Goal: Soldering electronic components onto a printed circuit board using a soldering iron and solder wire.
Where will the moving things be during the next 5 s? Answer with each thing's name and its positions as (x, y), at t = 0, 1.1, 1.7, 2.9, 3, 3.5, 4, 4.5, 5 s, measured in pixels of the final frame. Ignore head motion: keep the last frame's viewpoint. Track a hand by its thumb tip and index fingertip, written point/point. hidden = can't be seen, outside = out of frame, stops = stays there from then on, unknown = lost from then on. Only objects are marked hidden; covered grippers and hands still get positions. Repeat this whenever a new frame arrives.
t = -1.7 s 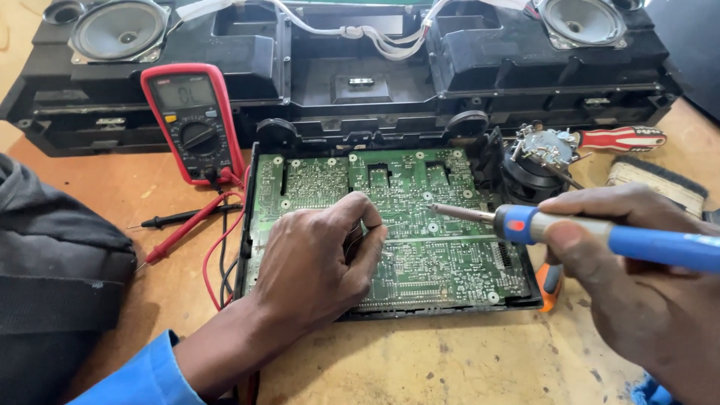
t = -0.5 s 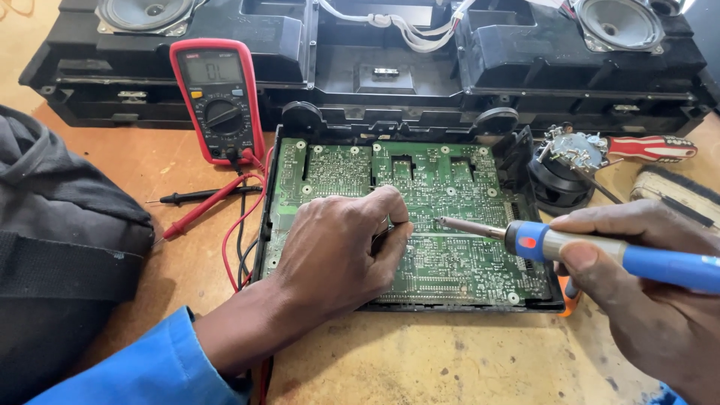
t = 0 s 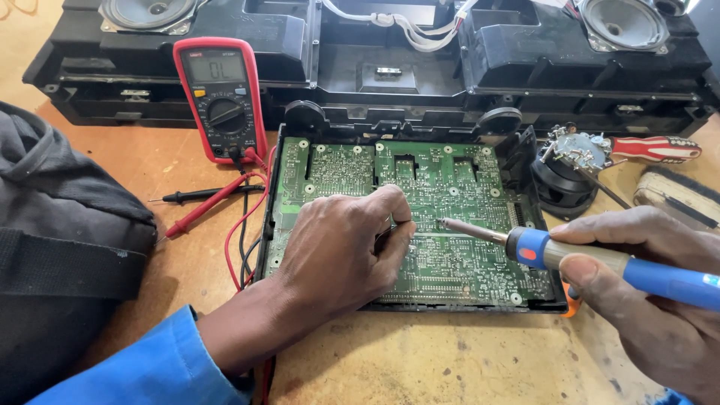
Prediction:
blue and grey soldering iron: (579, 256) (581, 254) (554, 264) (552, 199) (554, 212) (529, 214) (546, 202) (544, 205) (532, 210)
thin solder wire: (390, 225) (387, 164) (475, 282) (402, 220) (383, 199) (368, 197) (354, 196) (355, 205) (357, 216)
left hand: (405, 226)/(393, 232) (385, 166)/(368, 183) (452, 298)/(448, 289) (394, 224)/(394, 224) (370, 206)/(368, 213) (367, 208)/(360, 214) (362, 202)/(352, 202) (355, 209)/(345, 220) (366, 216)/(354, 232)
right hand: (575, 254)/(563, 230) (575, 254)/(566, 222) (510, 295)/(512, 242) (543, 205)/(528, 166) (536, 220)/(526, 173) (520, 235)/(519, 172) (543, 216)/(550, 186) (584, 200)/(572, 186) (571, 198)/(562, 187)

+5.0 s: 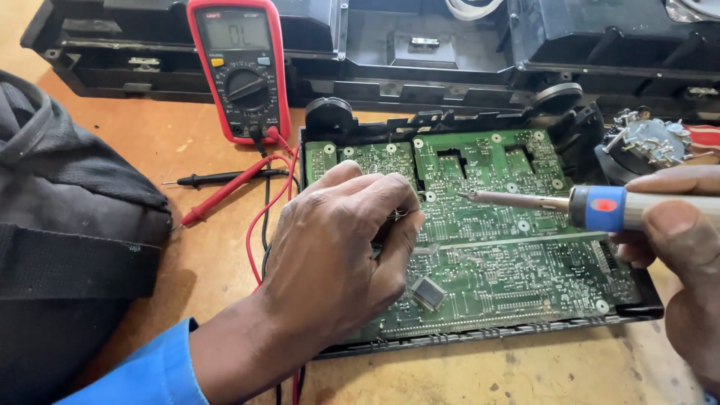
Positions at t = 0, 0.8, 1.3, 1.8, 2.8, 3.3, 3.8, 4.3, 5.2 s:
blue and grey soldering iron: (599, 209) (589, 213) (595, 209) (590, 215) (592, 212) (583, 222) (582, 224) (579, 219) (578, 219)
thin solder wire: (403, 214) (416, 213) (415, 217) (417, 218) (408, 218) (409, 218) (409, 219) (411, 212) (417, 212)
left hand: (414, 214)/(400, 233) (420, 214)/(414, 228) (420, 220)/(409, 235) (422, 221)/(408, 237) (415, 225)/(396, 243) (413, 224)/(396, 242) (412, 224)/(397, 240) (415, 218)/(391, 234) (416, 215)/(395, 234)
right hand: (657, 200)/(635, 184) (636, 208)/(622, 190) (655, 198)/(626, 189) (635, 202)/(623, 192) (652, 208)/(632, 190) (628, 223)/(611, 202) (627, 229)/(614, 202) (626, 228)/(613, 197) (625, 230)/(617, 194)

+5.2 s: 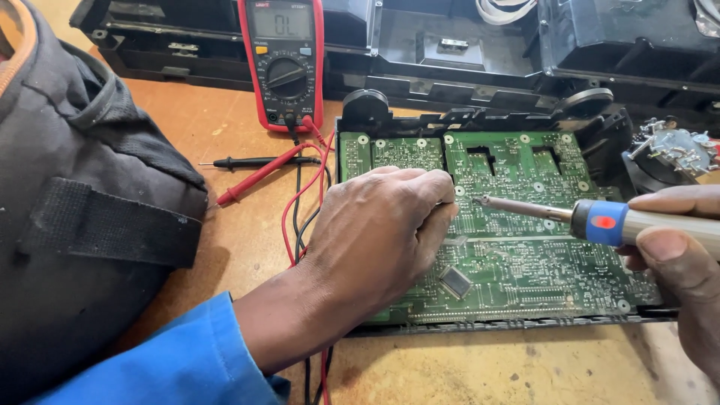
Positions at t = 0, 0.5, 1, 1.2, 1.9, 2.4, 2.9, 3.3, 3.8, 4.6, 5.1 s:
blue and grey soldering iron: (602, 222) (603, 219) (607, 225) (607, 220) (610, 217) (606, 220) (603, 223) (612, 221) (608, 229) (676, 194) (717, 204)
thin solder wire: (450, 202) (449, 199) (448, 188) (448, 191) (451, 196) (451, 198) (450, 196) (449, 201) (449, 203) (436, 185) (409, 192)
left hand: (449, 206)/(427, 224) (451, 205)/(428, 220) (439, 193)/(427, 204) (442, 196)/(427, 210) (448, 202)/(431, 213) (451, 200)/(432, 214) (449, 199)/(430, 212) (450, 207)/(429, 213) (451, 208)/(431, 214) (444, 189)/(435, 198) (429, 186)/(414, 200)
right hand: (651, 233)/(642, 200) (656, 229)/(646, 200) (662, 234)/(647, 203) (665, 229)/(649, 200) (663, 225)/(650, 197) (653, 229)/(637, 203) (649, 234)/(637, 202) (656, 227)/(647, 201) (648, 236)/(636, 208) outside/(719, 186) (719, 198)/outside

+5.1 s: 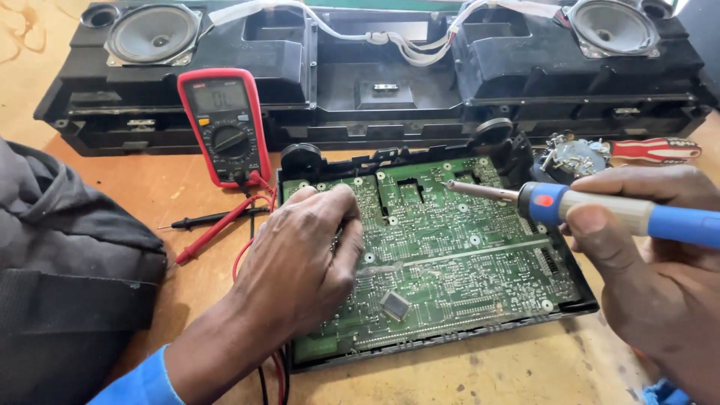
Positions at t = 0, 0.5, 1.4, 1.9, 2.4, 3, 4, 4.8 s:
blue and grey soldering iron: (585, 209) (540, 227) (504, 245) (497, 247) (502, 243) (503, 247) (503, 242) (489, 254)
left hand: (357, 223)/(348, 237) (343, 218)/(338, 221) (330, 240)/(330, 245) stops
right hand: (581, 205)/(589, 185) (560, 226)/(557, 203) (535, 263)/(521, 222) (525, 263)/(511, 223) (535, 261)/(519, 220) (536, 265)/(520, 222) (540, 265)/(522, 219) (511, 272)/(502, 226)

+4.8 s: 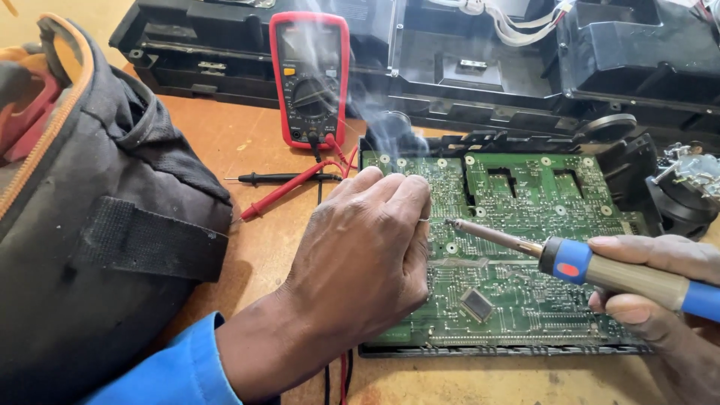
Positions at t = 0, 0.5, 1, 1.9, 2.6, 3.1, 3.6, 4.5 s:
blue and grey soldering iron: (585, 267) (593, 260) (586, 266) (594, 279) (599, 283) (642, 306) (658, 297) (622, 275)
thin solder wire: (426, 219) (427, 218) (425, 218) (423, 220) (422, 222) (417, 223) (422, 215) (395, 200)
left hand: (421, 219)/(414, 228) (419, 218)/(409, 229) (420, 219)/(412, 226) (418, 221)/(409, 232) (420, 224)/(409, 234) (423, 232)/(416, 231) (429, 221)/(422, 224) (403, 212)/(395, 215)
right hand: (616, 292)/(604, 238) (623, 291)/(607, 236) (613, 294)/(600, 242) (613, 314)/(600, 255) (604, 311)/(594, 250) (595, 322)/(591, 251) (614, 311)/(609, 246) (614, 296)/(607, 247)

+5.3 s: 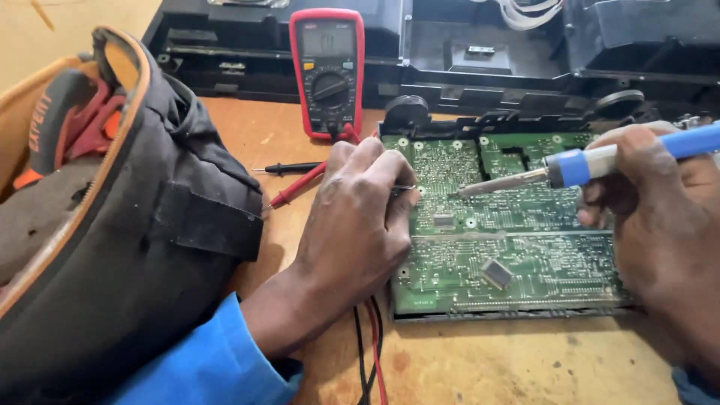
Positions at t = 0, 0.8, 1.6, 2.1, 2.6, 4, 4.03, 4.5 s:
blue and grey soldering iron: (591, 164) (579, 176) (580, 190) (583, 189) (579, 193) (576, 190) (576, 191) (574, 197)
right hand: (630, 130)/(597, 158) (628, 149)/(601, 157) (618, 175)/(600, 170) (629, 178)/(606, 168) (624, 180)/(600, 173) (613, 183)/(596, 166) (612, 183)/(595, 167) (606, 191)/(593, 170)

